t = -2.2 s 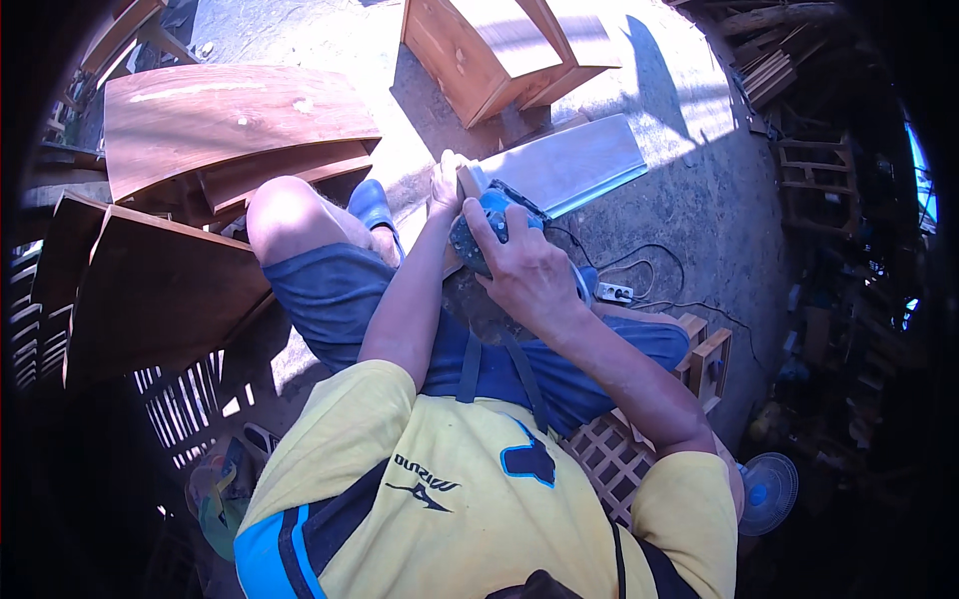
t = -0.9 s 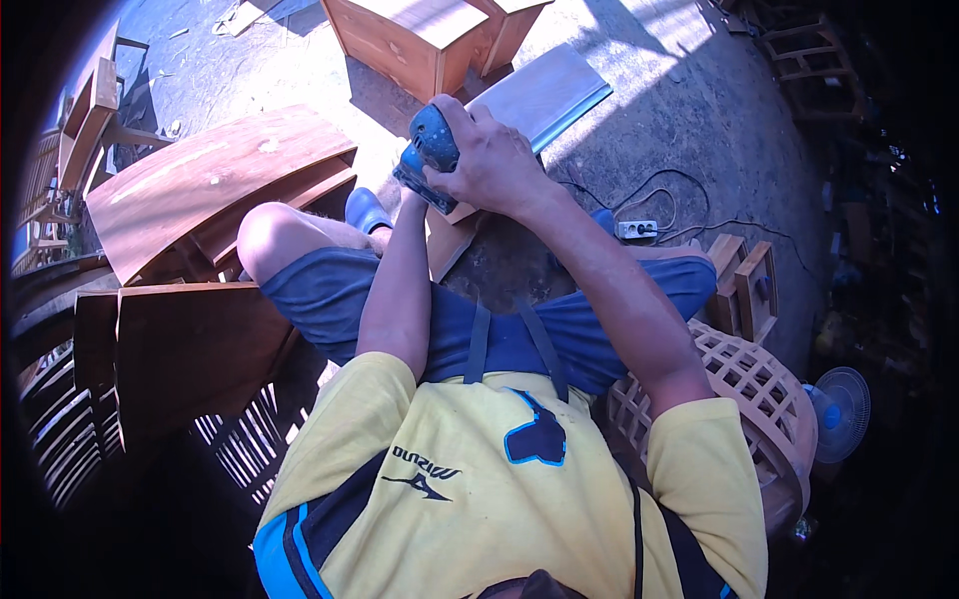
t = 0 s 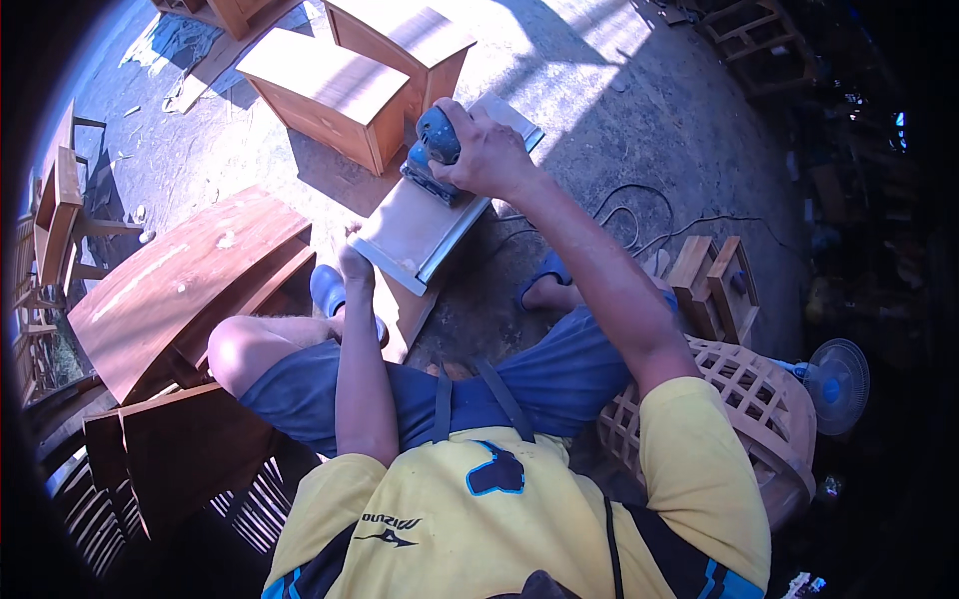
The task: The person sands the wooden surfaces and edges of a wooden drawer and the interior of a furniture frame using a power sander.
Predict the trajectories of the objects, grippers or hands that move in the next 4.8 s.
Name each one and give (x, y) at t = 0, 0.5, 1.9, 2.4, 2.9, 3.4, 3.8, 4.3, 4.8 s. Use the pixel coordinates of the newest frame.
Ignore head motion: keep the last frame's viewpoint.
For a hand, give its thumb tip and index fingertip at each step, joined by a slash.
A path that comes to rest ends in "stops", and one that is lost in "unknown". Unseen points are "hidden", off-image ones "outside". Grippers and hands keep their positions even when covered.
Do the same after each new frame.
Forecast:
blue power sander: (433, 154) (470, 144) (511, 96) (392, 205) (438, 145) (434, 126) (602, 157) (630, 219) (616, 202)
wooden drawer with metal runners: (437, 202) (441, 209) (458, 191) (466, 180) (440, 206) (435, 193) (447, 186) (429, 227) (423, 247)
left hand: (345, 225)/(356, 220) (364, 227)/(371, 226) (366, 222)/(376, 222) (380, 220)/(376, 218) (369, 224)/(377, 225) (345, 218)/(356, 208) (416, 183)/(396, 186) (428, 139)/(404, 173) (375, 183)/(371, 227)
right hand: (434, 166)/(443, 105) (471, 149)/(479, 91) (500, 94)/(526, 53) (397, 213)/(404, 146) (442, 153)/(454, 95) (431, 136)/(447, 78) (597, 163)/(643, 144) (629, 219)/(663, 213) (618, 203)/(653, 198)

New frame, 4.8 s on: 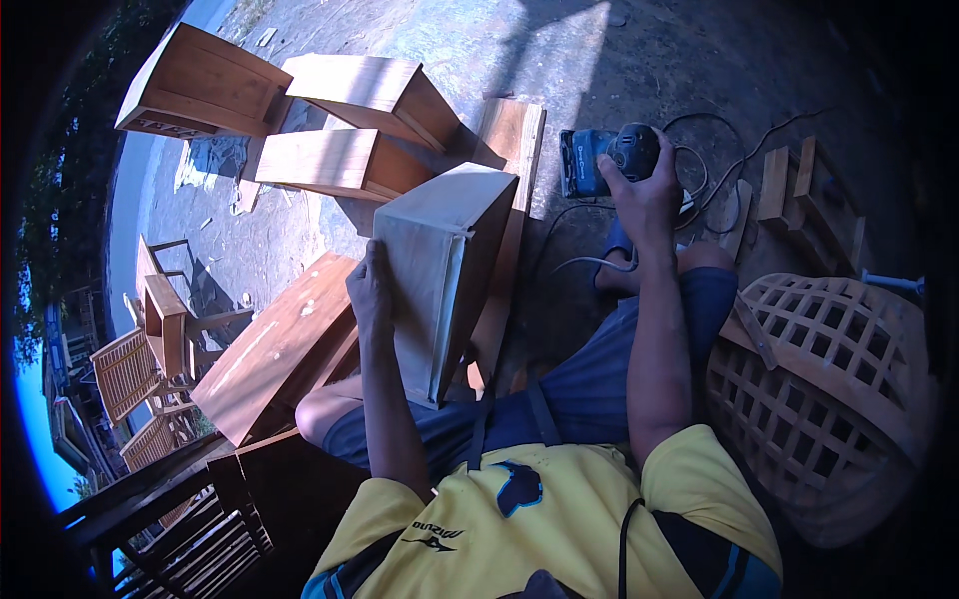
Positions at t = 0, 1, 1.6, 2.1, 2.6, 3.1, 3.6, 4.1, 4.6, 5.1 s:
blue power sander: (607, 159) (627, 155) outside (747, 147) (525, 220) (410, 205) (364, 278) (657, 299) (549, 352) (460, 459)
wooden drawer with metal runners: (439, 277) (425, 297) (337, 292) (422, 279) (452, 283) (468, 289) (431, 287) (443, 282) (429, 284) (444, 279)
left hand: (372, 242)/(387, 277) (352, 263)/(384, 258) (240, 428)/(235, 380) (326, 373)/(337, 353) (362, 377)/(380, 371) (360, 373)/(385, 371) (281, 309)/(280, 300) (265, 292)/(270, 288) (273, 290)/(276, 288) (273, 271)/(281, 274)
right hand: (605, 160)/(652, 134) (628, 151)/(676, 126) unknown

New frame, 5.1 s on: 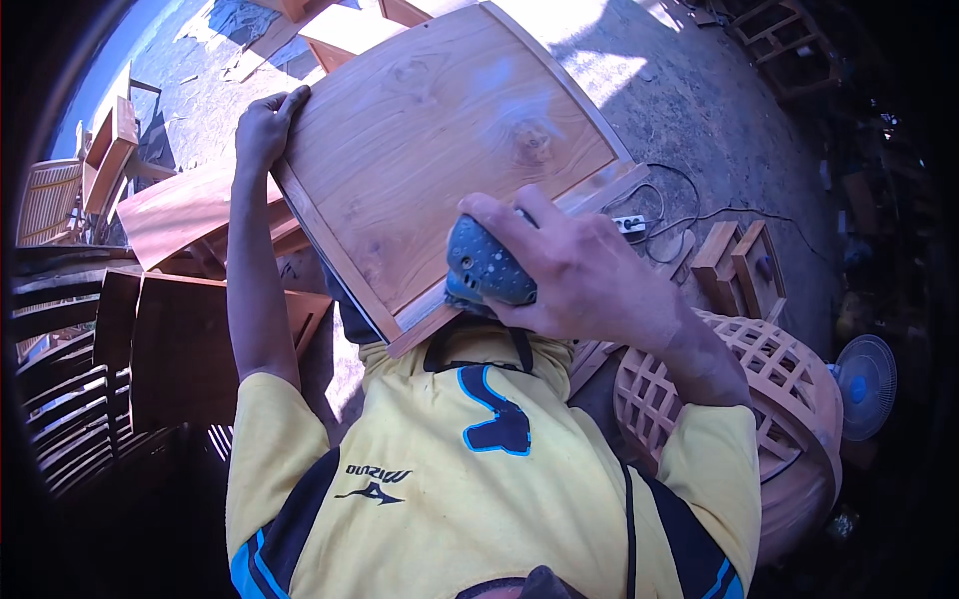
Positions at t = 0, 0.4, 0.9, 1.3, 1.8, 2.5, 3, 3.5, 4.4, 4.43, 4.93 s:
blue power sander: (487, 270) (627, 180) (638, 172) (540, 240) (456, 310) (651, 179) (651, 165) (626, 191) (589, 149) (579, 142) (464, 189)
left hand: (304, 89)/(296, 105) (293, 96)/(285, 106) (287, 103)/(279, 112) (311, 85)/(302, 97) (317, 78)/(309, 100) (304, 85)/(295, 98) (292, 92)/(286, 99) (362, 68)/(342, 63) (354, 74)/(340, 75) (353, 75)/(339, 77) (332, 84)/(322, 95)
right hand: (505, 295)/(479, 205) (626, 199)/(648, 125) (633, 188)/(661, 125) (566, 265)/(536, 174) (485, 358)/(413, 287) (648, 192)/(683, 135) (645, 177)/(675, 119) (628, 206)/(667, 145) (594, 150)/(619, 85) (587, 143)/(610, 79) (473, 212)/(493, 123)

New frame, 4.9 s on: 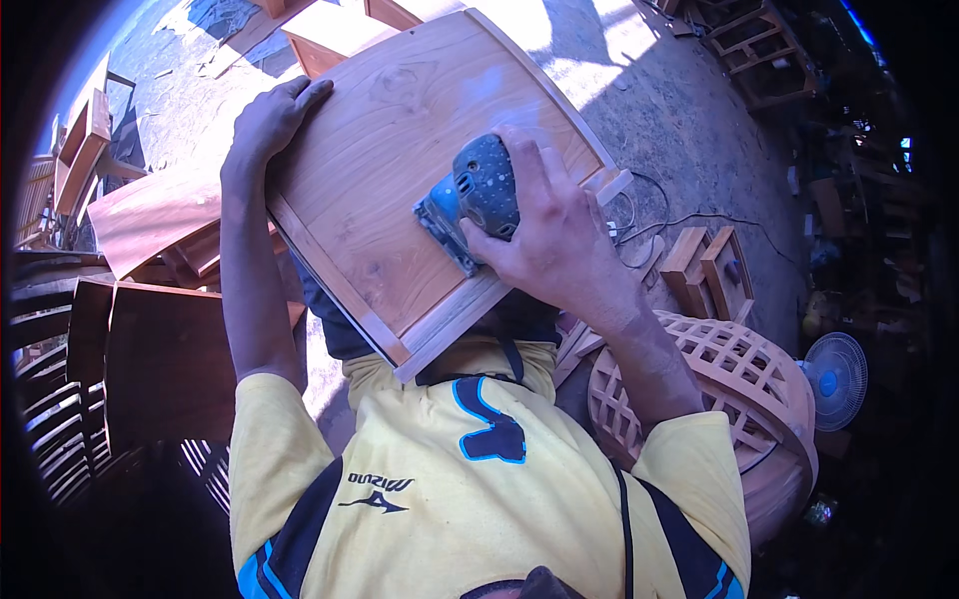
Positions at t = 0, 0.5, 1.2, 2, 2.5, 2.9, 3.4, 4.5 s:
blue power sander: (470, 202) (554, 148) (544, 144) (620, 160) (539, 212) (469, 310) (599, 163) (395, 330)
wooden drawer with metal runners: (435, 187) (430, 188) (426, 189) (438, 187) (441, 190) (451, 180) (449, 190) (453, 171)
left hand: (328, 81)/(314, 92) (327, 85)/(311, 98) (339, 88)/(306, 104) (342, 89)/(310, 99) (346, 88)/(313, 97) (343, 85)/(310, 95) (348, 86)/(313, 98) (355, 82)/(320, 89)
right hand: (478, 225)/(504, 138) (557, 157)/(589, 90) (549, 154)/(571, 87) (621, 172)/(658, 116) (541, 230)/(585, 147) (464, 352)/(474, 254) (598, 165)/(635, 111) (410, 368)/(419, 275)

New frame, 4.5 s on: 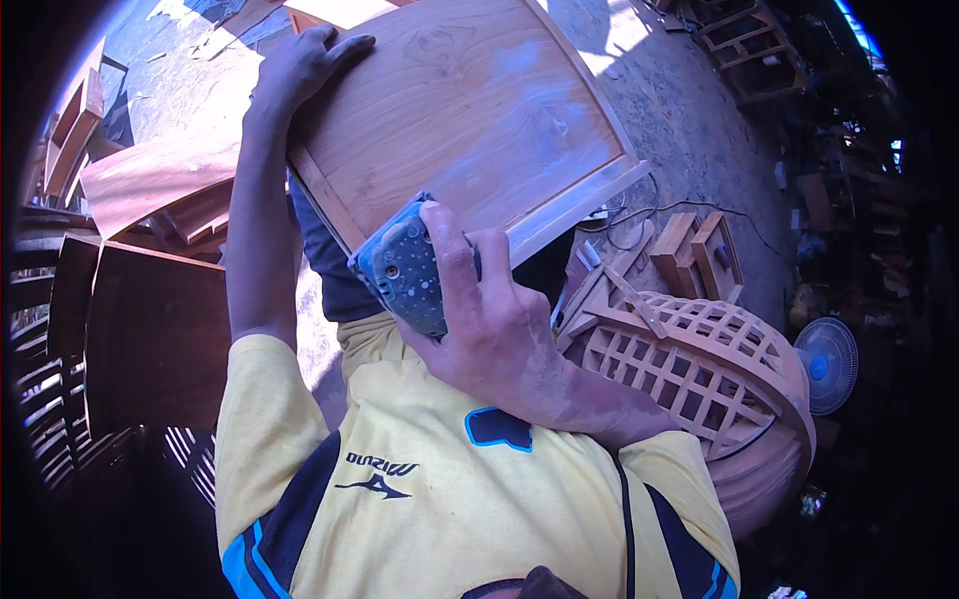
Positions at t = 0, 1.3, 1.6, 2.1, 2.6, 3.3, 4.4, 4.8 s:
blue power sander: (411, 267) (607, 99) (535, 3) (587, 67) outside (661, 142) (580, 227) (457, 303)
wooden drawer with metal runners: (462, 135) (456, 152) (454, 150) (446, 148) (457, 154) (453, 158) (459, 154) (461, 144)
left hand: (371, 41)/(332, 50) (359, 55)/(323, 62) (353, 58)/(316, 66) (335, 62)/(304, 72) (361, 54)/(326, 65) (352, 50)/(321, 52) (376, 37)/(336, 52) (381, 30)/(343, 48)
right hand: (422, 315)/(443, 203) (612, 103)/(637, 53) (534, 3)/outside (589, 74)/(605, 21) outside (656, 153)/(681, 105) (592, 253)/(600, 162) (496, 351)/(423, 269)

